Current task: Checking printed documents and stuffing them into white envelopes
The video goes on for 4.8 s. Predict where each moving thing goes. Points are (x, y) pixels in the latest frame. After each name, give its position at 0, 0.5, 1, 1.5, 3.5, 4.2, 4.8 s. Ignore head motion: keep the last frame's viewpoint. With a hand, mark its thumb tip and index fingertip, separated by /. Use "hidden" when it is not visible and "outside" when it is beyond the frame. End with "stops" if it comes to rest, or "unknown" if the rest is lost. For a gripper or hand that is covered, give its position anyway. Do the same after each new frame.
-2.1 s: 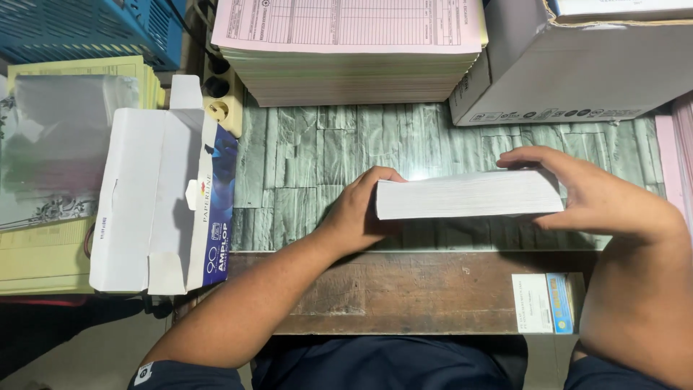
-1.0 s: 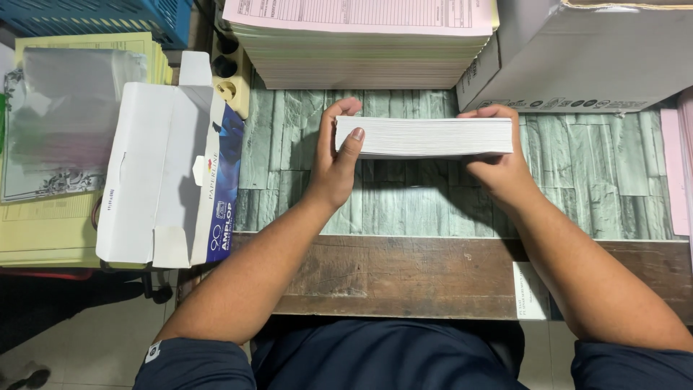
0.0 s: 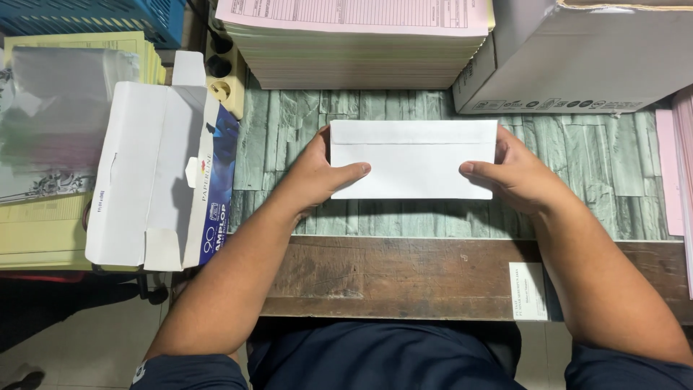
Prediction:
stack of white envelopes: (413, 159) (460, 149) (540, 136) (551, 136) (550, 123) stops
single white envelope: hidden hidden hidden hidden hidden (551, 135) (440, 183)
left hand: (365, 175)/(347, 136) (372, 167)/(360, 117) (367, 160)/(384, 143) (382, 174)/(392, 165) unknown
right hand: (457, 168)/(467, 138) (514, 162)/(509, 132) (587, 145)/(589, 129) (598, 142)/(602, 128) (593, 107)/(591, 101) (556, 182)/(550, 145) (448, 201)/(452, 206)

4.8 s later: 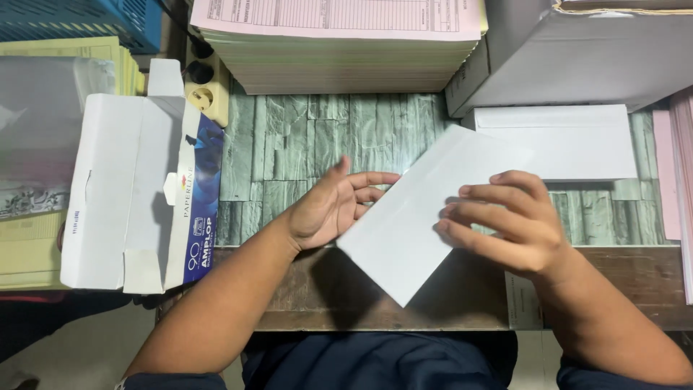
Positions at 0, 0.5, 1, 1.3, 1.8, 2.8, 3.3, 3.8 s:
single white envelope: (433, 211) (386, 197) (490, 179) (541, 142) (540, 161) (557, 120) (558, 116) (546, 142)
left hand: (347, 165)/(395, 179) (370, 192)/(376, 164) (379, 194)/(395, 182) (378, 191)/(393, 182) (399, 210)/(410, 192) (454, 164)/(460, 150) (468, 182)/(471, 149) (481, 182)/(464, 135)
right hand: (442, 218)/(446, 224) (424, 207)/(430, 172) (528, 157)/(541, 163) (607, 156)/(597, 136) (558, 201)/(561, 144) (628, 139)/(627, 126) (610, 147)/(616, 132) (656, 137)/(654, 115)

